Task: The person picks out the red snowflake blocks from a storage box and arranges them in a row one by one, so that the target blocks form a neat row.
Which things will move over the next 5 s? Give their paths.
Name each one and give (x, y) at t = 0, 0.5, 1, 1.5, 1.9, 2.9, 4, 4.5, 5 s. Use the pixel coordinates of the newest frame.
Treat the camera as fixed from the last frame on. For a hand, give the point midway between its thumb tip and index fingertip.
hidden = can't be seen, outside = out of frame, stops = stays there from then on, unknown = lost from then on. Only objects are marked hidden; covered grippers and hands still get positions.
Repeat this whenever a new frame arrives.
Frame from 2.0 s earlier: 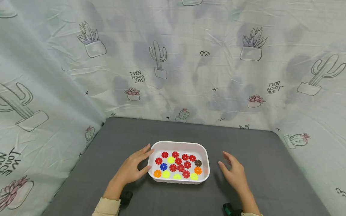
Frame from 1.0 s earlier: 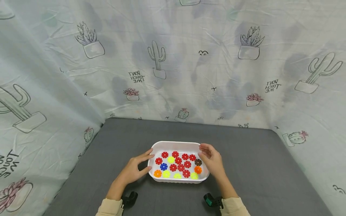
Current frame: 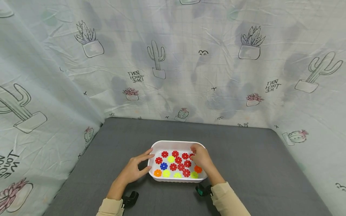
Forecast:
red snowflake block: (192, 157) (192, 157) (191, 157) (191, 157) (190, 158) (191, 158) (202, 147) (214, 146) (216, 145)
right hand: (189, 153) (189, 155) (190, 157) (189, 158) (188, 159) (189, 157) (201, 148) (214, 146) (217, 146)

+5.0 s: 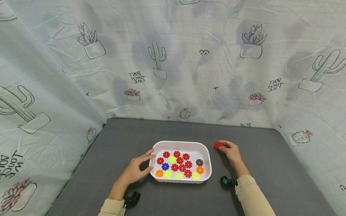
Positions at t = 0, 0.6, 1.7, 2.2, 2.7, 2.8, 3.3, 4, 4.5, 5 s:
right hand: (218, 145) (218, 145) (218, 145) (207, 147) (192, 149) (189, 150) (185, 157) (186, 165) stops

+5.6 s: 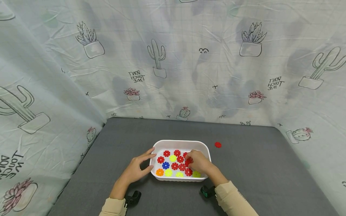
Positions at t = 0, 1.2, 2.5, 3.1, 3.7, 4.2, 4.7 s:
red snowflake block: (189, 161) (194, 155) (224, 144) stops
right hand: (185, 165) (192, 156) (224, 144) (225, 144) (226, 144) (227, 144) (222, 142)

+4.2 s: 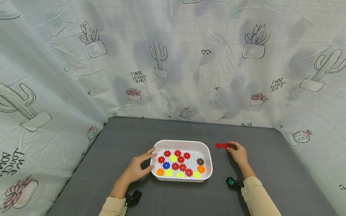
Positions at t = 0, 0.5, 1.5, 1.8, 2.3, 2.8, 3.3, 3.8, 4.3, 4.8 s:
right hand: (228, 146) (222, 144) (197, 149) (191, 150) (184, 162) (185, 170) (188, 174) stops

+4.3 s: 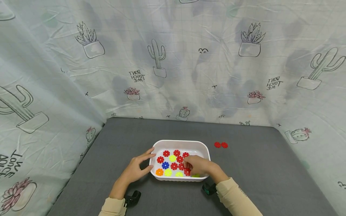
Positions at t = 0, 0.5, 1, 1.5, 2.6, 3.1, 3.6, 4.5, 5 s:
red snowflake block: (187, 172) (187, 171) (186, 171) (184, 166) (202, 145) (216, 147) (222, 146) (232, 145) (231, 145)
right hand: (186, 173) (185, 173) (183, 173) (182, 168) (201, 146) (216, 148) unknown

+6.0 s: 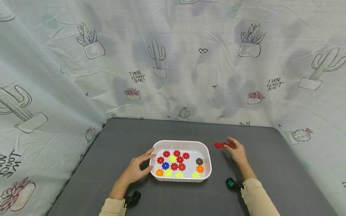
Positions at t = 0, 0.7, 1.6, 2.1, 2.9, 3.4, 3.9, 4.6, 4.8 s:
right hand: (225, 142) (204, 143) (183, 151) (184, 155) (184, 158) (184, 159) (183, 159) (183, 155) (183, 154)

